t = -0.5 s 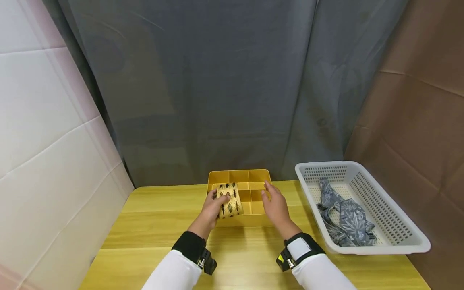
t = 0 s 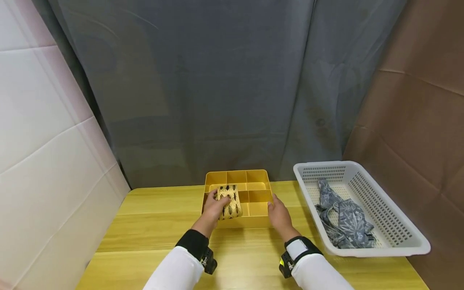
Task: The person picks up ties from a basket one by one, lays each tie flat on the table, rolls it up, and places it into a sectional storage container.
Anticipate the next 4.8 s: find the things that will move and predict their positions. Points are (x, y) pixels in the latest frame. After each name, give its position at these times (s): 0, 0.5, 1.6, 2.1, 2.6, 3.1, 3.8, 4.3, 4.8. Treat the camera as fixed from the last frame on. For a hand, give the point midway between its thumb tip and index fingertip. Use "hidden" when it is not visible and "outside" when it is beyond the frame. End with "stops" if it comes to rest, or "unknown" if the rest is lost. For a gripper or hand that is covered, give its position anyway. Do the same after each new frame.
yellow patterned tie: (229, 201) (234, 202) (242, 204) (240, 204) (239, 204) (240, 203) (238, 204) (240, 203) (236, 208)
left hand: (228, 195) (233, 195) (240, 199) (240, 201) (240, 204) (242, 202) (245, 210) (250, 210) (286, 217)
right hand: (278, 198) (279, 203) (278, 204) (277, 206) (277, 206) (276, 206) (276, 206) (285, 208) (324, 194)

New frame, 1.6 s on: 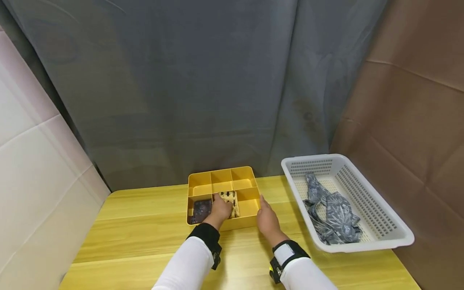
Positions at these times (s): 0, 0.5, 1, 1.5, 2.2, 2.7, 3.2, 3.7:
left hand: (228, 198) (227, 200) (228, 203) (230, 201) (233, 210) (237, 209) (275, 216) (296, 225)
right hand: (266, 202) (265, 203) (265, 204) (265, 204) (265, 204) (274, 207) (313, 191) (361, 193)

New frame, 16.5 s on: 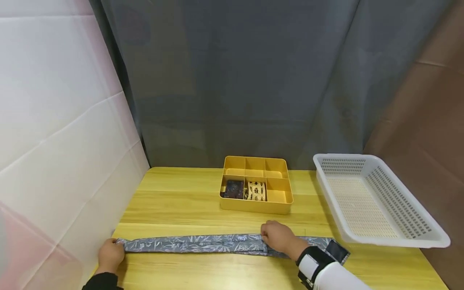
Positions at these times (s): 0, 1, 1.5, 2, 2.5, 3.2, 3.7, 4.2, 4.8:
gray leaf-patterned tie: (228, 244) (242, 243) (244, 244) (242, 245) (244, 244) (252, 245) (254, 244) (256, 245) (258, 245)
left hand: (120, 245) (128, 242) (128, 241) (129, 233) (163, 236) (181, 242) (178, 241) (168, 245) (166, 249)
right hand: (268, 239) (194, 240) (174, 242) (171, 241) (174, 241) (180, 242) (181, 245) (184, 246) (189, 247)

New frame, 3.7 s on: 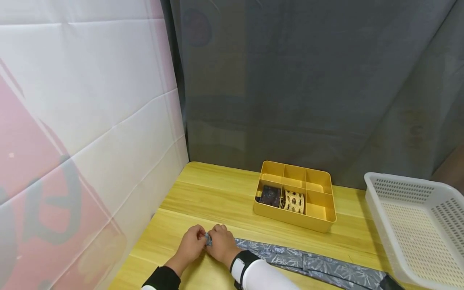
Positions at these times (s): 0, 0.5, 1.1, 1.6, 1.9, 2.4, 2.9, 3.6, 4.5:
gray leaf-patterned tie: (286, 257) (288, 259) (290, 259) (291, 259) (291, 261) (290, 259) (289, 259) (297, 260) (301, 262)
left hand: (210, 237) (200, 239) (198, 242) (198, 242) (199, 242) (199, 237) (209, 233) (233, 246) (236, 251)
right hand: (212, 242) (214, 243) (219, 245) (225, 253) (227, 255) (226, 250) (218, 246) (225, 247) (237, 251)

